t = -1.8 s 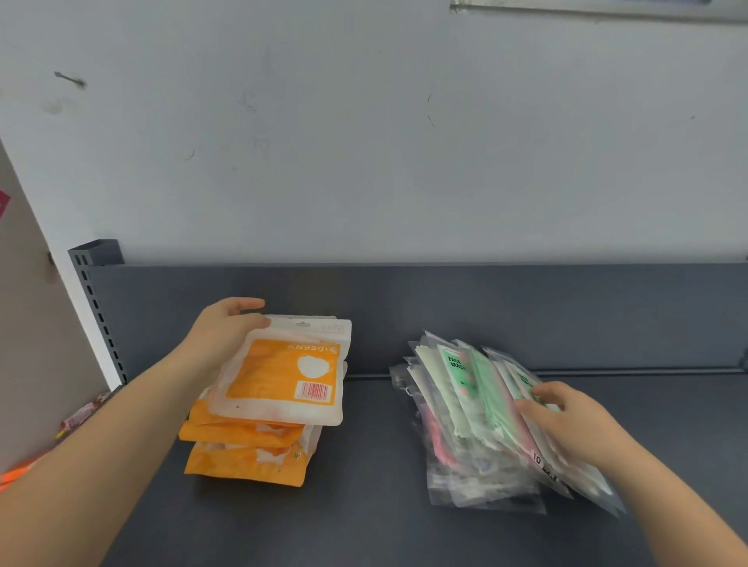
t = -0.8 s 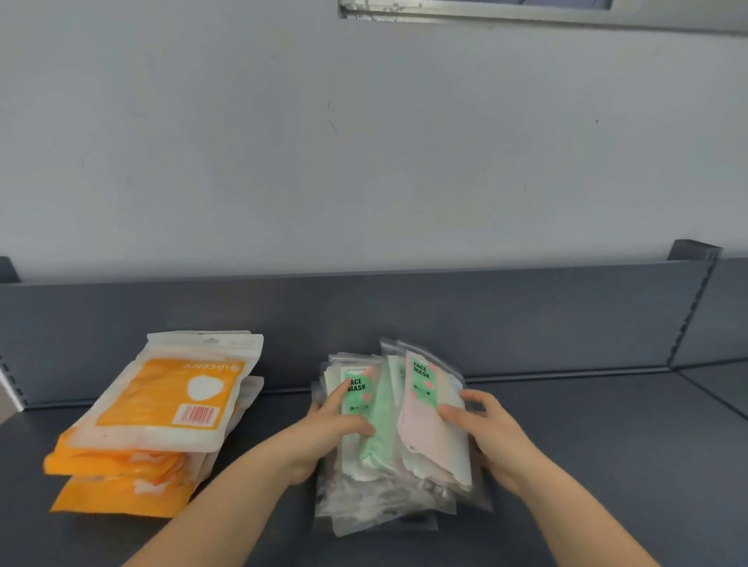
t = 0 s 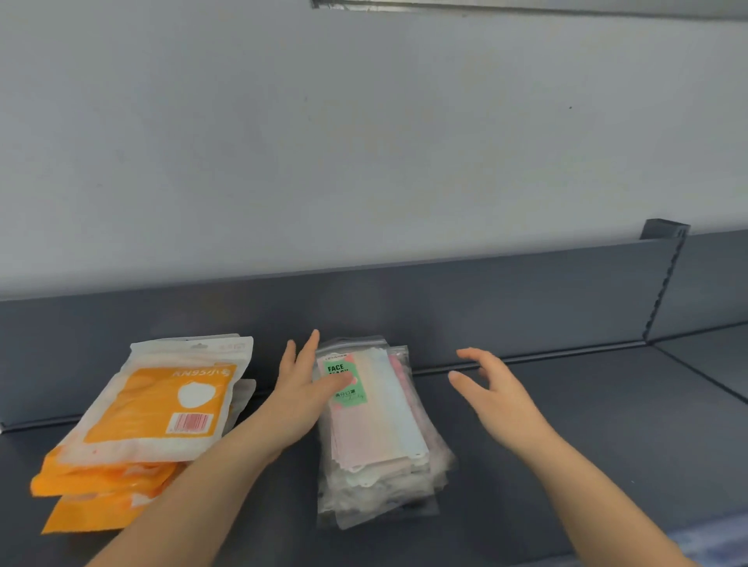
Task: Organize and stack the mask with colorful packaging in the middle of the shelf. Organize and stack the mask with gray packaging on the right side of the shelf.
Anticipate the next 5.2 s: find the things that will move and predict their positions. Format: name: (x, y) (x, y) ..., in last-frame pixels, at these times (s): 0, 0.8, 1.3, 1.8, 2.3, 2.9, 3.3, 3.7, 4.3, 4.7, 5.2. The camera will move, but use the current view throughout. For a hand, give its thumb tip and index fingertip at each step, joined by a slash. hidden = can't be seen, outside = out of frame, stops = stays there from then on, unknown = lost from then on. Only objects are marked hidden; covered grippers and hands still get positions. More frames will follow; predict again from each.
left hand: (348, 369)/(317, 324) (589, 424)/(557, 376) (676, 412)/(640, 371) outside/(709, 359) outside outside outside outside outside outside outside
right hand: (451, 371)/(454, 348) outside/(734, 381) outside outside outside outside outside outside outside outside outside

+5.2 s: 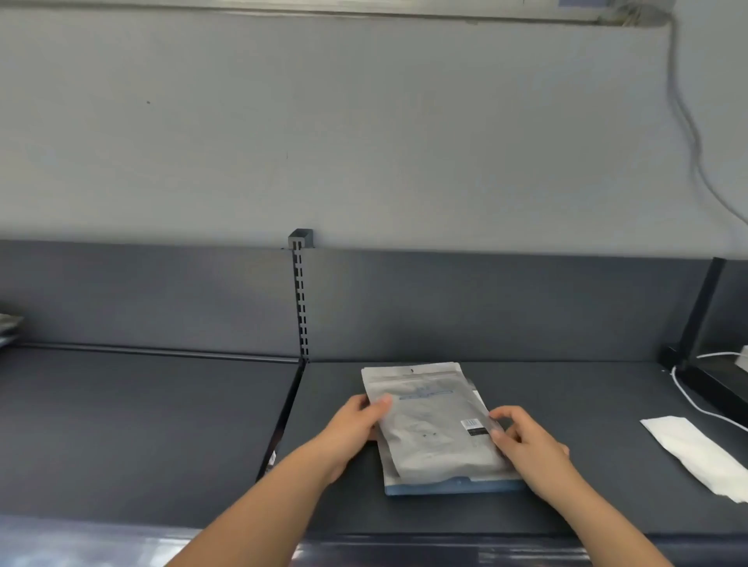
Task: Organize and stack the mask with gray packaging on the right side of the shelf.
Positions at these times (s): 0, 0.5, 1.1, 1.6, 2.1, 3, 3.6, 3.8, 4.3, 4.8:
white and blue packs of black masks: (444, 483) (301, 447) hidden hidden hidden (92, 440) stops
silver-gray mask pouches: (432, 424) (301, 377) (144, 400) (131, 398) (139, 398) (109, 390) (88, 395) (86, 396) (93, 396) (124, 392)
left hand: (393, 403)/(386, 402) (254, 353)/(254, 336) (96, 367)/(116, 355) (76, 390)/(92, 360) (79, 398)/(98, 363) outside outside outside outside (32, 414)/(66, 384)
right hand: (493, 427)/(489, 421) (330, 400)/(345, 369) (179, 422)/(200, 382) (161, 410)/(184, 378) (155, 413)/(178, 382) (67, 423)/(111, 383) (18, 427)/(68, 377) (16, 430)/(66, 378) (29, 441)/(74, 388) (87, 443)/(112, 400)

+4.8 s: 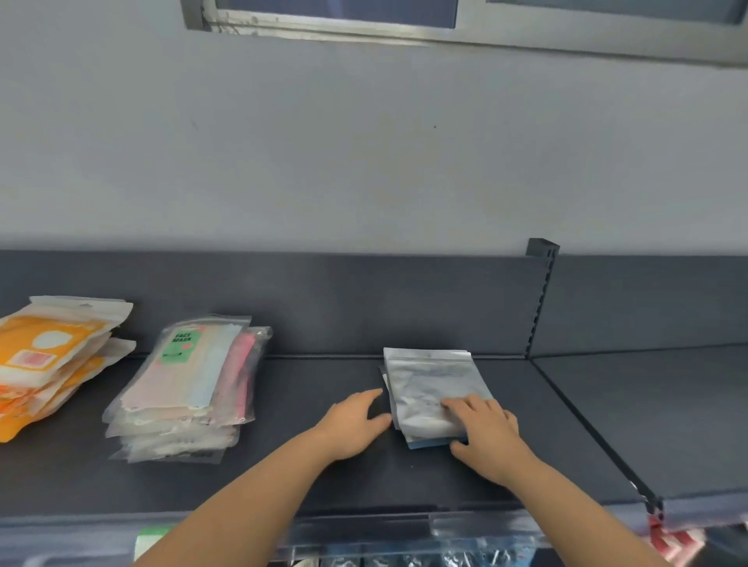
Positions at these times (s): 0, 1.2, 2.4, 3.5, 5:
white and blue packs of black masks: (427, 441) (427, 441) (429, 436) (448, 411) (457, 354)
silver-gray mask pouches: (435, 392) (434, 376) (413, 381) (387, 391) hidden
left hand: (392, 415)/(380, 388) (387, 372)/(395, 368) (366, 385)/(357, 375) (363, 381)/(347, 376) (414, 328)/(420, 320)
right hand: (452, 437)/(442, 398) (475, 382)/(462, 364) (448, 417)/(433, 394) (476, 387)/(485, 387) (512, 344)/(507, 335)

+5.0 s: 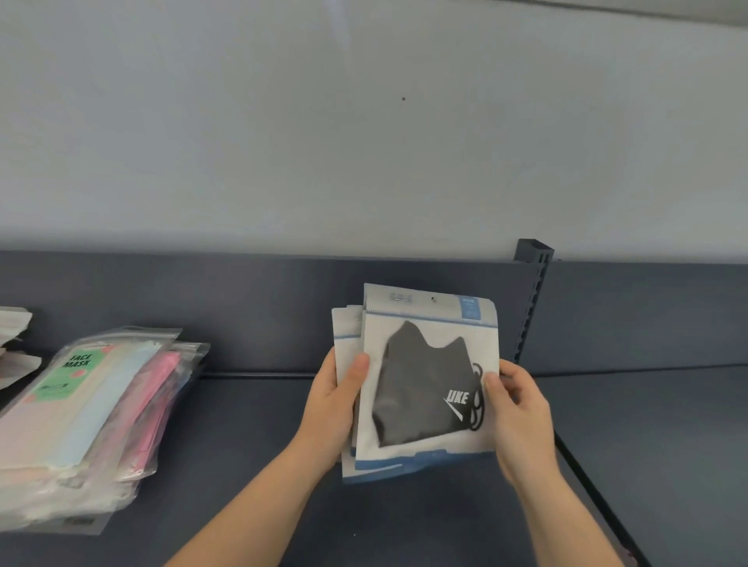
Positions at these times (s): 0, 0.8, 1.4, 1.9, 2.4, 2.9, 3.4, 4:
white and blue packs of black masks: (421, 386) (419, 402) (419, 396) (414, 390) (411, 394) (417, 378) (415, 382) (432, 423)
left hand: (364, 357)/(373, 345) (398, 390)/(386, 355) (392, 427)/(368, 359) (368, 421)/(360, 362) (379, 384)/(377, 315) (377, 423)/(369, 371) (382, 415)/(369, 388) (410, 441)/(380, 423)
right hand: (489, 375)/(483, 363) (481, 385)/(477, 369) (448, 425)/(461, 374) (439, 424)/(462, 367) (453, 348)/(452, 333) (448, 401)/(462, 362) (450, 405)/(463, 368) (466, 419)/(478, 430)

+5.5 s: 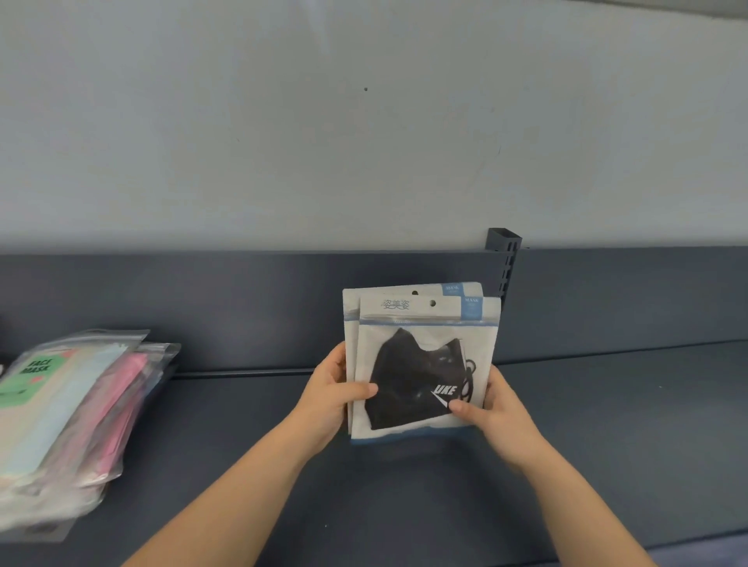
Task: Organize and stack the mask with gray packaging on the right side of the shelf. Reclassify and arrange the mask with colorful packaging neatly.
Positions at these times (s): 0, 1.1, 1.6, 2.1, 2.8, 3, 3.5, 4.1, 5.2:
clear packs of pastel face masks: (47, 412) (47, 412) (47, 412) (47, 412) (47, 412) (47, 412) (47, 412) (47, 412) (22, 415)
white and blue packs of black masks: (421, 366) (414, 380) (415, 416) (414, 410) (413, 408) (414, 409) (413, 413) (430, 405) (430, 405)
left hand: (377, 396)/(375, 351) (373, 412)/(368, 369) (379, 423)/(359, 369) (381, 427)/(361, 379) (381, 390)/(358, 377) (384, 394)/(355, 371) (297, 412)/(289, 359) (116, 360)/(130, 312) (16, 383)/(40, 393)
right hand: (451, 409)/(454, 368) (448, 412)/(455, 360) (451, 415)/(456, 396) (459, 415)/(463, 381) (465, 415)/(445, 389) (458, 404)/(458, 378) (397, 386)/(409, 345) (238, 401)/(267, 354) (59, 388)/(87, 394)

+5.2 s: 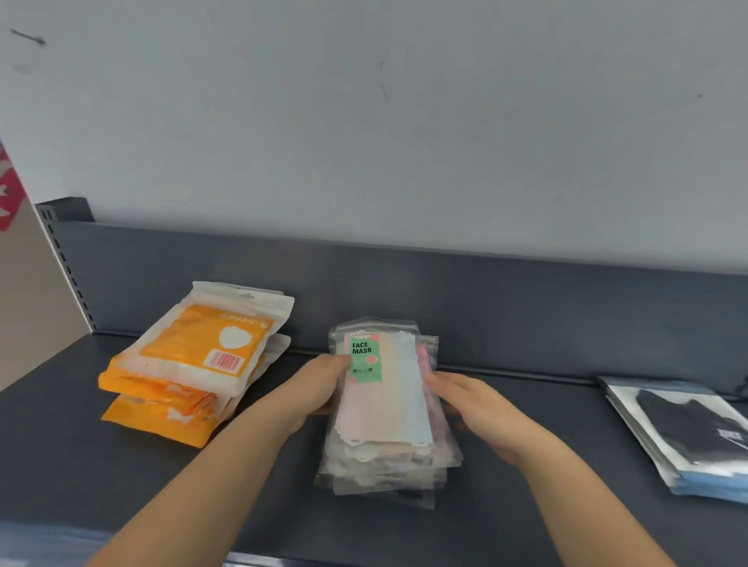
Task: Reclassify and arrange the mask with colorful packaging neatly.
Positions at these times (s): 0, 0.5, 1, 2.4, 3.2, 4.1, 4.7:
clear packs of pastel face masks: (383, 392) (406, 392) (419, 394) (449, 402) (463, 384) (523, 393) (626, 430)
left hand: (348, 359)/(359, 370) (366, 350)/(358, 343) (360, 379)/(346, 350) (379, 363)/(387, 343) (405, 354)/(414, 360) (464, 371)/(461, 350) (581, 406)/(548, 383)
right hand: (423, 373)/(413, 378) (420, 400)/(428, 387) (444, 401)/(454, 382) (464, 408)/(465, 387) (490, 400)/(492, 375) (579, 437)/(578, 395) (691, 469)/(641, 421)

